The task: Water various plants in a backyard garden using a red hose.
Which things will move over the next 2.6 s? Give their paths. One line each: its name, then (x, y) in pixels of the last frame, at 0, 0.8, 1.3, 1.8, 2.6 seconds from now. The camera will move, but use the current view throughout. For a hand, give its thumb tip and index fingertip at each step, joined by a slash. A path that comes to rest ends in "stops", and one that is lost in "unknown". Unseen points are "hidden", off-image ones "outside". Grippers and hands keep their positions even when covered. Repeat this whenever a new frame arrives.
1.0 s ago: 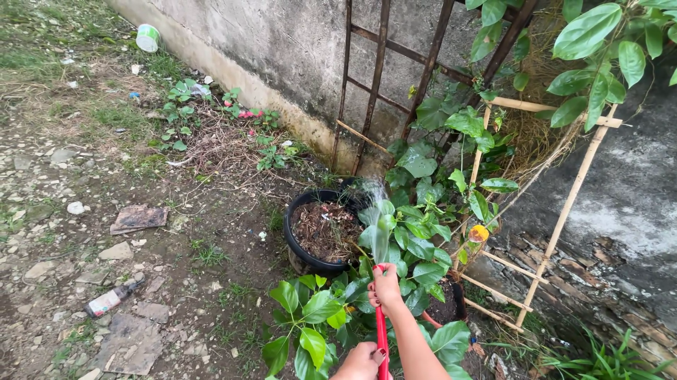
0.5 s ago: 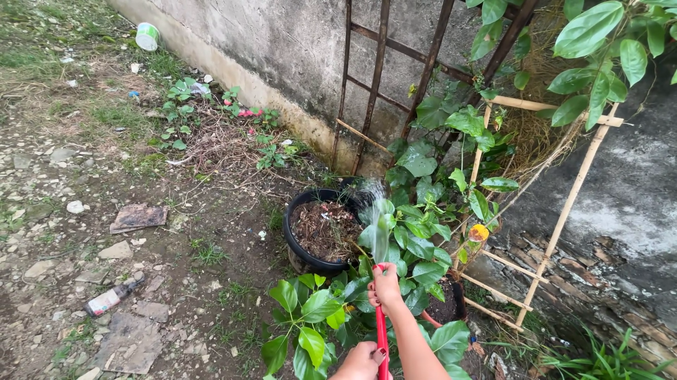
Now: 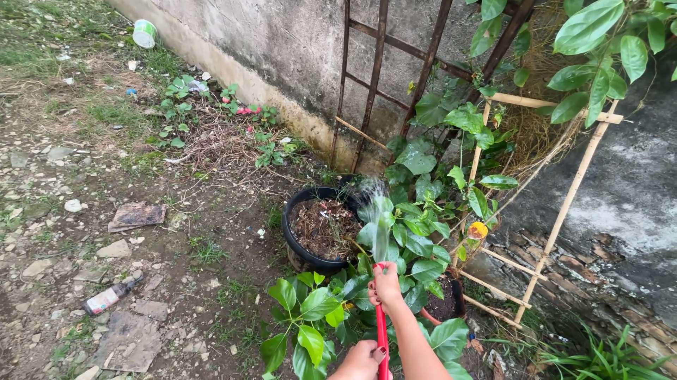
red garden hose: (381, 324) (381, 323) (380, 323) (381, 322) (367, 332)
right hand: (375, 267)/(379, 265) (374, 266)/(379, 266) (375, 266)/(379, 267) (374, 266)/(378, 266) (346, 277)/(349, 277)

